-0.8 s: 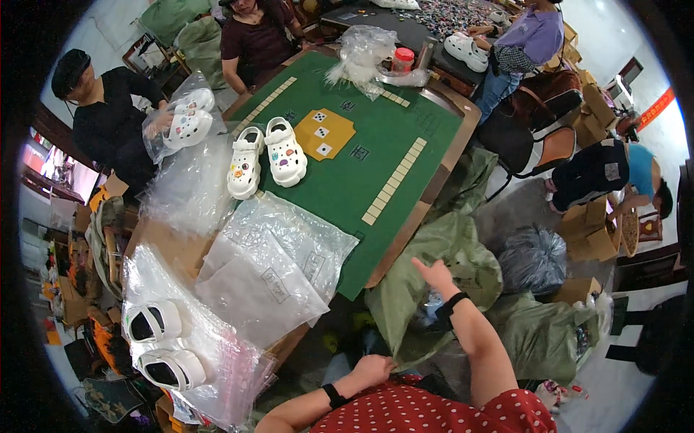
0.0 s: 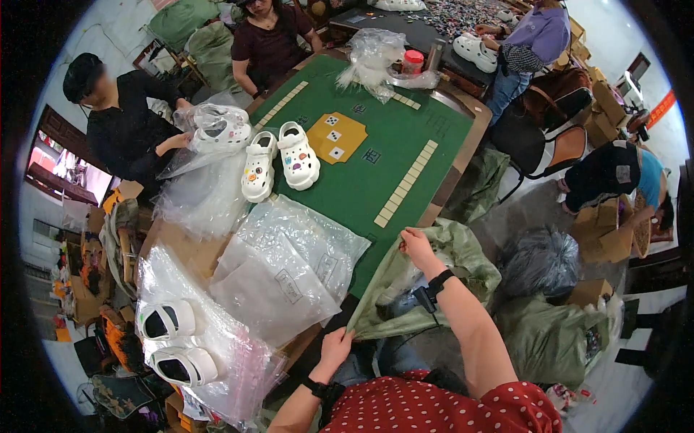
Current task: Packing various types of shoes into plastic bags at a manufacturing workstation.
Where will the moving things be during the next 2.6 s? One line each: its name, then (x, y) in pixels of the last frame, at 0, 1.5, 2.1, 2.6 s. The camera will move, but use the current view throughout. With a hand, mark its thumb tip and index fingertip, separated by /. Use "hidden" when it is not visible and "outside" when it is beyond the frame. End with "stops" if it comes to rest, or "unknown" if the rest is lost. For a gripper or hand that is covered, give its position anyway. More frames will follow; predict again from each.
green woven sack: (425, 279) (408, 277) stops
frosted plastic bag with printed label: (271, 288) (271, 288) (234, 281) (179, 362)
left hand: (354, 330)/(350, 336) (251, 396)/(233, 388) (249, 388)/(231, 383) (194, 425)/(181, 380)
right hand: (401, 230)/(404, 226) (319, 276)/(331, 261) (274, 267)/(274, 253) (253, 429)/(211, 402)

